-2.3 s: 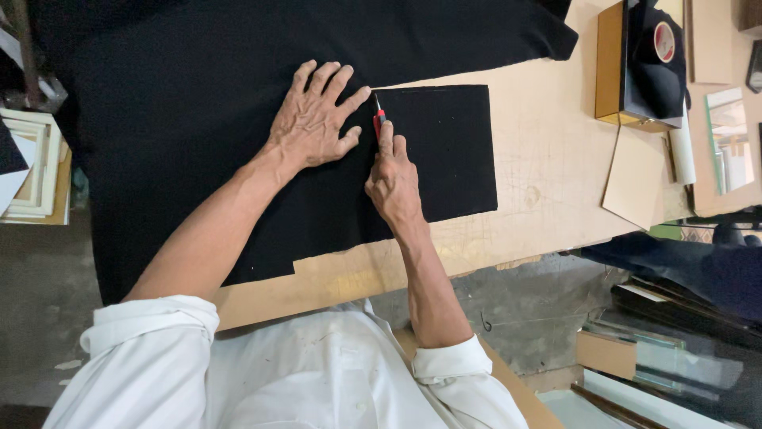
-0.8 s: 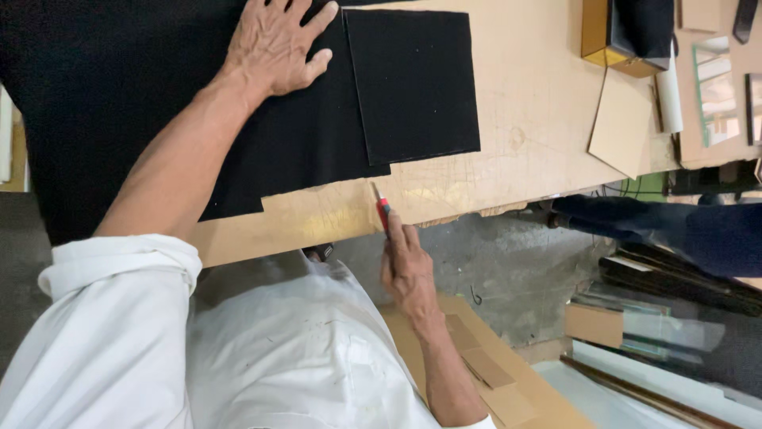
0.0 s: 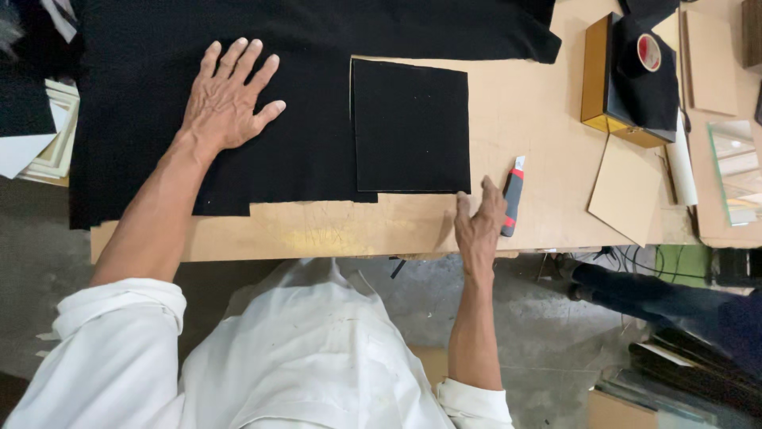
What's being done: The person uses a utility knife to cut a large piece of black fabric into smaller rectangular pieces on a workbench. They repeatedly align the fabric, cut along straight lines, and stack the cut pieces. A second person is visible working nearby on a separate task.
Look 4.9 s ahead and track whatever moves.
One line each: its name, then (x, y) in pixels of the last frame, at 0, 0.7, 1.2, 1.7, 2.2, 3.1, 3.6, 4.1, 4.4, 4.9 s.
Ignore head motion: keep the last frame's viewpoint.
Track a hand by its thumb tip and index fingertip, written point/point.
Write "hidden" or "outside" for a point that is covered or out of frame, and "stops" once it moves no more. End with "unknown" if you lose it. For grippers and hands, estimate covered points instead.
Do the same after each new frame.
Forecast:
stiff black square template board: (412, 127) (426, 132) (439, 135) (433, 137) (433, 135) (363, 105) (367, 139) stops
cut black fabric piece: hidden hidden (453, 204) (462, 203) (456, 178) (445, 133) outside outside (747, 55) (645, 78)
tape roll with red core: (645, 52) (645, 52) (645, 52) (645, 52) (645, 52) (645, 52) (645, 52) (651, 51) (665, 14) (665, 50)
left hand: (290, 102)/(276, 53) (379, 185)/(358, 154) (424, 176)/(396, 160) (437, 202)/(433, 169) (440, 194)/(447, 165) (396, 179)/(391, 144) (600, 163)/(614, 141) (640, 72)/(651, 60) (681, 25)/(681, 1) (650, 72)/(656, 68)
right hand: (462, 196)/(488, 178) (475, 175)/(480, 160) (495, 173)/(494, 157) (514, 151)/(493, 157) (527, 145)/(496, 154) (498, 119)/(497, 119) outside outside (720, 35)/(734, 25) (559, 112)/(583, 75)

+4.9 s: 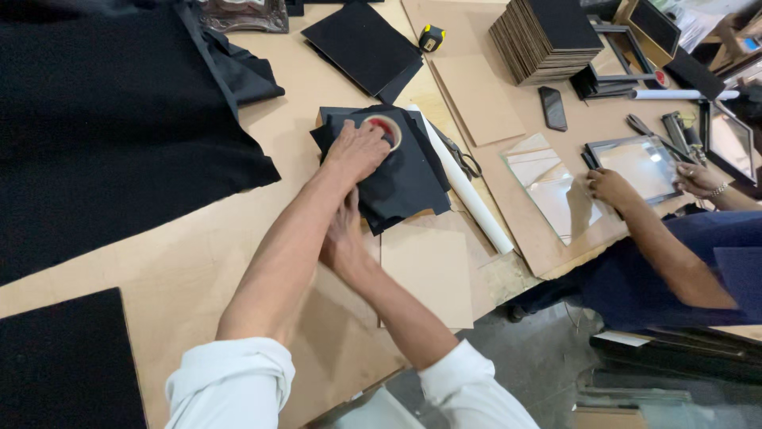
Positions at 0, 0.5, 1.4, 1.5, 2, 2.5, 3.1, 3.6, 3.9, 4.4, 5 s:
stiff black square template board: (65, 363) (65, 363) (88, 358) (80, 356) (254, 241) (180, 285) outside outside outside outside outside
large black fabric sheet: (113, 131) (113, 131) (113, 131) (113, 131) outside outside outside stops
tape roll with red core: (380, 133) (362, 150) stops
left hand: (379, 156)/(384, 150) (305, 320)/(300, 300) outside outside outside outside outside outside outside outside outside
right hand: (299, 235)/(300, 192) (296, 350)/(295, 332) (157, 365)/(173, 332) (163, 362)/(167, 334) (308, 271)/(301, 258) (257, 314)/(251, 296) (23, 424)/(32, 377) outside/(26, 362) (21, 415)/(41, 368) (28, 420)/(51, 373) (42, 413)/(48, 378)

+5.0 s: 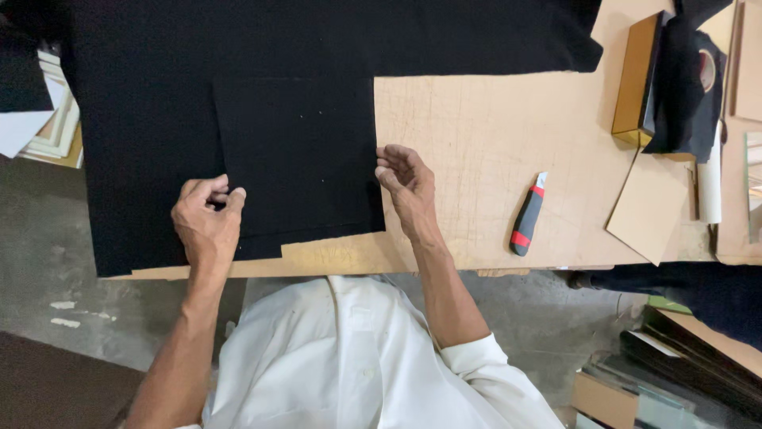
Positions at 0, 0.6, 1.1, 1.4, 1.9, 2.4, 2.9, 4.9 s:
red and grey utility knife: (529, 214) (529, 214) (531, 202) (530, 194) (226, 114) (222, 112) (236, 113) (273, 321)
left hand: (239, 192)/(228, 179) (239, 195)/(228, 183) (189, 164)/(177, 140) (216, 159)/(189, 73) (207, 170)/(197, 65) (211, 173)/(202, 67) (217, 177)/(213, 70) (225, 173)/(217, 63)
right hand: (380, 171)/(384, 148) (378, 170)/(383, 148) (513, 217)/(542, 209) (519, 209)/(517, 206) (248, 156)/(246, 113) (246, 151)/(240, 109) (255, 153)/(254, 109) (283, 359)/(297, 322)

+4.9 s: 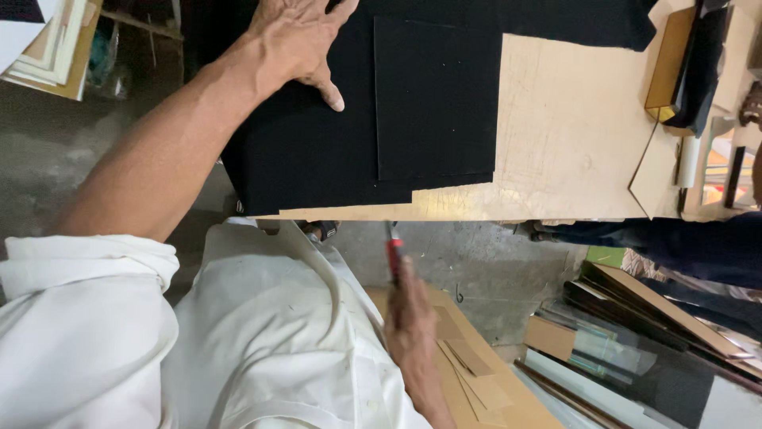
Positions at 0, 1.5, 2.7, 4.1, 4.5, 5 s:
red and grey utility knife: (396, 257) outside (388, 6) (520, 187) (461, 209) (455, 206)
left hand: (337, 113)/outside (372, 57)/outside (369, 67)/outside (369, 214)/(370, 208) (358, 213)/(365, 207) (357, 211)/(360, 202)
right hand: (403, 292)/(423, 257) (433, 11)/outside (427, 7)/outside (499, 186)/(514, 166) (472, 199)/(479, 191) (473, 197)/(476, 189)

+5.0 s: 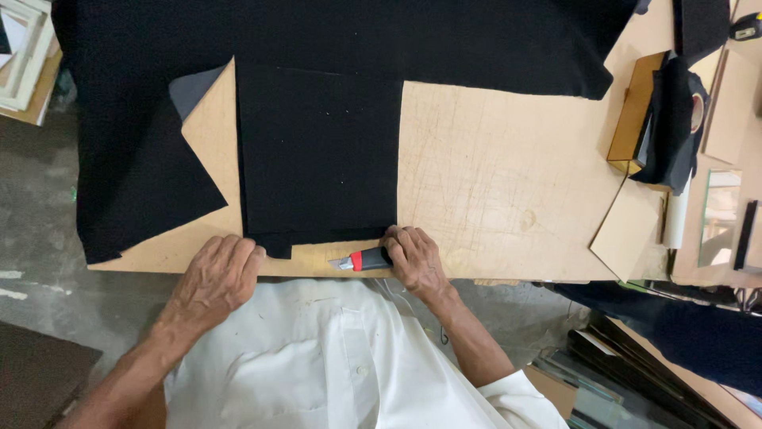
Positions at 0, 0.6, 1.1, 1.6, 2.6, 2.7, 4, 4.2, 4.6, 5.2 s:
red and grey utility knife: (367, 259) (383, 270) (310, 77) (273, 58) (272, 55) (270, 54) (348, 72) (371, 76) (409, 85) (445, 102)
left hand: (249, 259)/(254, 249) (250, 272)/(249, 262) (258, 96)/outside (258, 99)/outside (257, 98)/(238, 1) (258, 97)/(238, 1) (253, 106)/(236, 7) (251, 108)/(235, 9) stops
right hand: (390, 249)/(389, 242) (395, 262)/(399, 249) (330, 95)/(323, 73) (296, 67)/(284, 49) (295, 63)/(286, 48) (292, 61)/(282, 46) (370, 76)/(366, 64) (396, 79)/(391, 68) (438, 86)/(430, 75) (481, 113)/(474, 103)

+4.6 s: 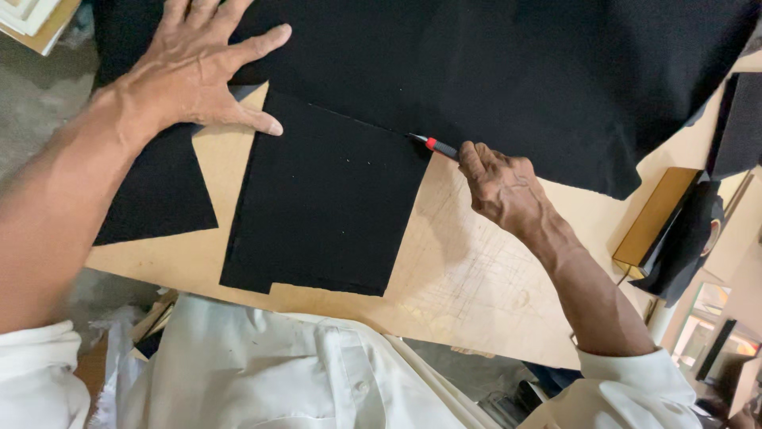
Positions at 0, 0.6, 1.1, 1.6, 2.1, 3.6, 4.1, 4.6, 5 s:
red and grey utility knife: (443, 149) (473, 171) (523, 227) stops
stiff black square template board: (327, 197) (327, 197) (327, 197) (333, 211) (330, 218) (507, 319) stops
cut black fabric piece: hidden hidden (256, 288) (259, 312) (252, 311) hidden outside outside (742, 287)
left hand: (273, 137)/(286, 37) (272, 139)/(281, 35) (277, 198)/(234, 159) (275, 235)/(234, 201) (269, 243)/(236, 206) (446, 223)/(438, 201) outside outside (741, 250)/outside
right hand: (473, 161)/(468, 148) (507, 193)/(503, 183) (453, 263)/(473, 235) (384, 273)/(394, 241) (382, 266)/(393, 242) (533, 326)/(544, 315) (660, 262)/(681, 244) (599, 258)/(632, 246) (613, 290)/(638, 282)

